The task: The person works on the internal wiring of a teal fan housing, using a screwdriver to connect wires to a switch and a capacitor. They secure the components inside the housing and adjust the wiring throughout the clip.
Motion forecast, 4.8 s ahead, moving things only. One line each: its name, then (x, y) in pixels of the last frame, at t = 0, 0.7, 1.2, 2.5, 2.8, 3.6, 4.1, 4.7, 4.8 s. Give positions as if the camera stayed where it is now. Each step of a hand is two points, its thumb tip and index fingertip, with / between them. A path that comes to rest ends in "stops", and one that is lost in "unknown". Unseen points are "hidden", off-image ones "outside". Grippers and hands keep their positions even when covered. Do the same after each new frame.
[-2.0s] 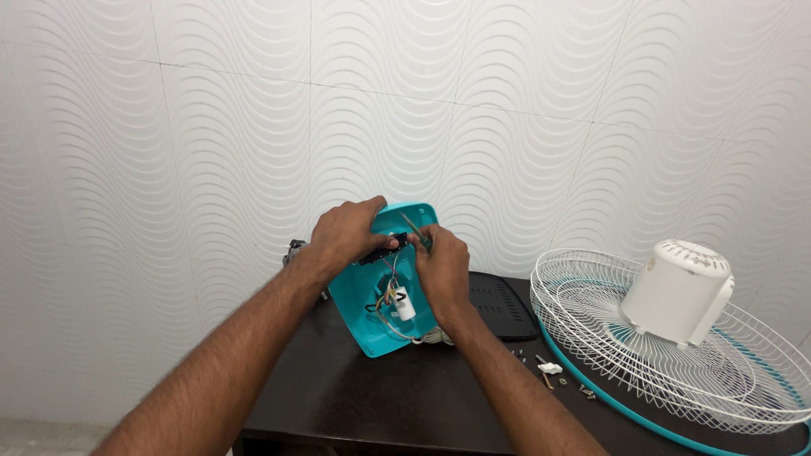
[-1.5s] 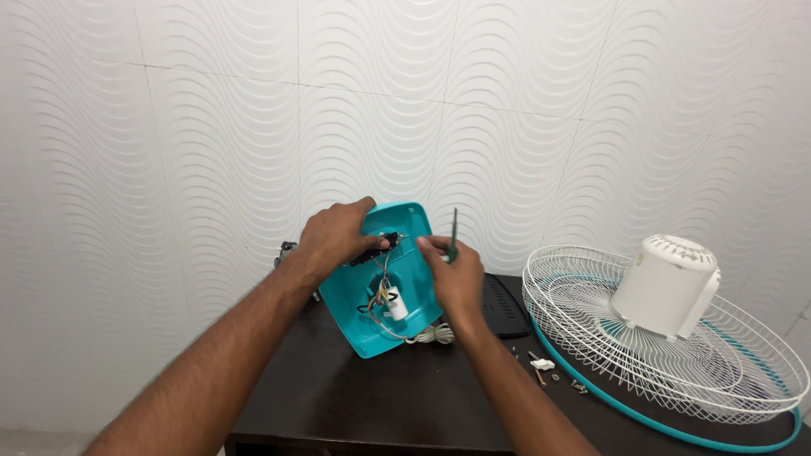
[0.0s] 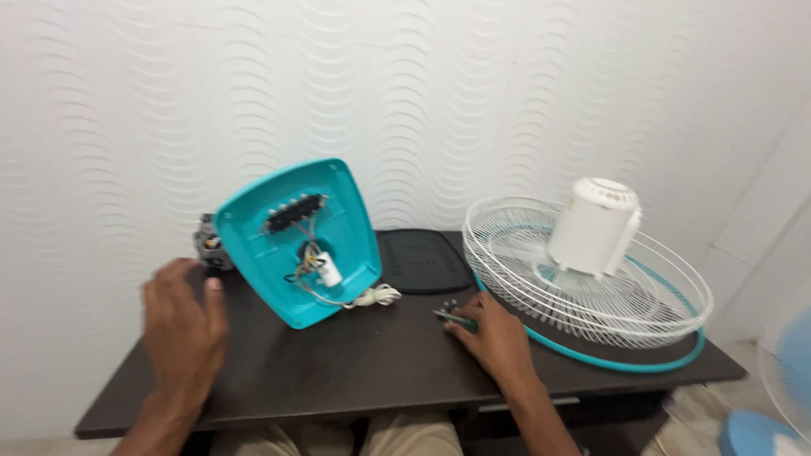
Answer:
green-handled screwdriver: (459, 320) (468, 321) (350, 264) (248, 254) (249, 254) (255, 267) (304, 254) (313, 265) (301, 264)
small metal screw: hidden hidden (304, 265) hidden hidden hidden hidden (260, 229) (260, 229)
left hand: (214, 285)/(190, 265) (237, 260)/(193, 215) (278, 234)/(285, 164) (273, 225)/(291, 169) (274, 224)/(292, 167) (278, 224)/(294, 163) (278, 226)/(289, 164) (275, 251)/(209, 201) (271, 247)/(216, 204)
right hand: (447, 329)/(458, 318) (443, 314)/(444, 303) (306, 270)/(310, 257) (258, 236)/(266, 234) (249, 244)/(272, 228) (261, 238)/(260, 228) (266, 247)/(288, 231) (309, 278)/(313, 260) (298, 270)/(297, 249)

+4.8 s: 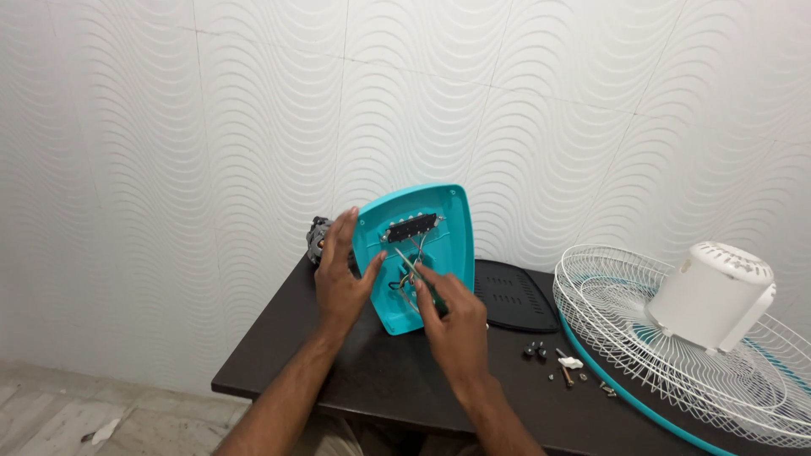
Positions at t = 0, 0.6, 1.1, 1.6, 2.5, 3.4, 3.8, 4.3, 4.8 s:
green-handled screwdriver: (419, 276) (409, 260) (402, 254) (401, 252) (407, 254) (397, 250) (401, 250) (407, 255) (407, 256)
left hand: (388, 255)/(356, 210) (386, 245)/(384, 231) (385, 243)/(387, 232) (386, 243)/(385, 229) (386, 243)/(385, 229) (387, 243)/(386, 229) (385, 243)/(386, 230) (382, 244)/(378, 218) (381, 245)/(343, 202)
right hand: (417, 282)/(417, 263) (400, 263)/(403, 246) (401, 258)/(403, 250) (400, 258)/(403, 251) (404, 255)/(406, 254) (397, 258)/(410, 265) (400, 249)/(408, 254) (404, 262)/(408, 246) (397, 261)/(411, 248)

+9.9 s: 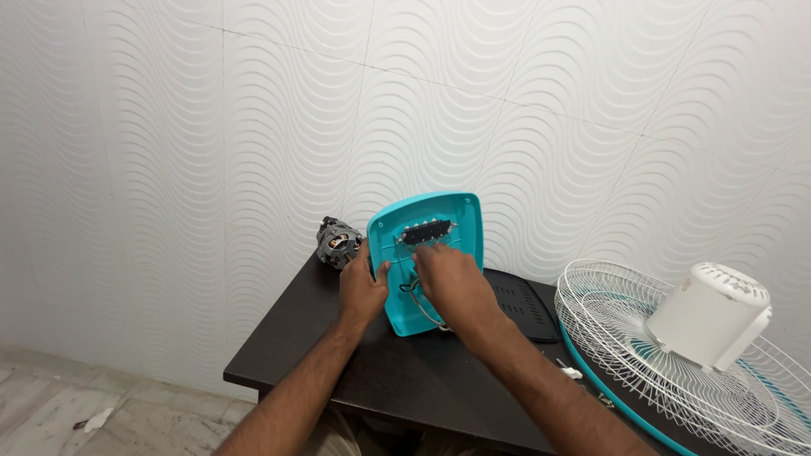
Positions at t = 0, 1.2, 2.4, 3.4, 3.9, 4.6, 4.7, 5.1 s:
right hand: (417, 259)/(422, 259) (420, 254)/(424, 260) (424, 247)/(429, 243) (422, 254)/(429, 262) (420, 263)/(426, 253) stops

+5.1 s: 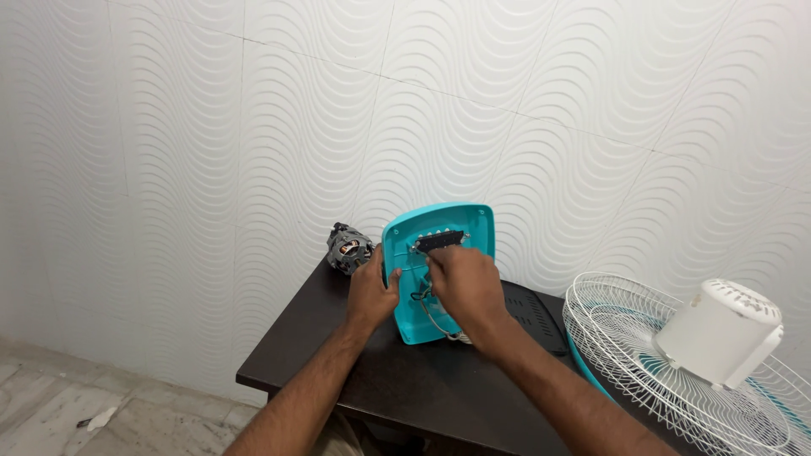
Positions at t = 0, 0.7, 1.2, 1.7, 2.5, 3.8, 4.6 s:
green-handled screwdriver: (426, 256) (424, 255) (431, 257) (434, 279) (483, 334) (493, 262) (474, 246)
left hand: (401, 270)/(394, 248) (401, 270)/(395, 249) (402, 271)/(394, 247) (400, 272)/(393, 249) (474, 233)/(464, 190) (449, 255)/(452, 207) (449, 255)/(452, 209)
right hand: (432, 263)/(433, 260) (431, 269)/(435, 266) (432, 260)/(430, 273) (436, 271)/(427, 277) (478, 340)/(483, 325) (486, 266)/(485, 251) (476, 268)/(475, 248)

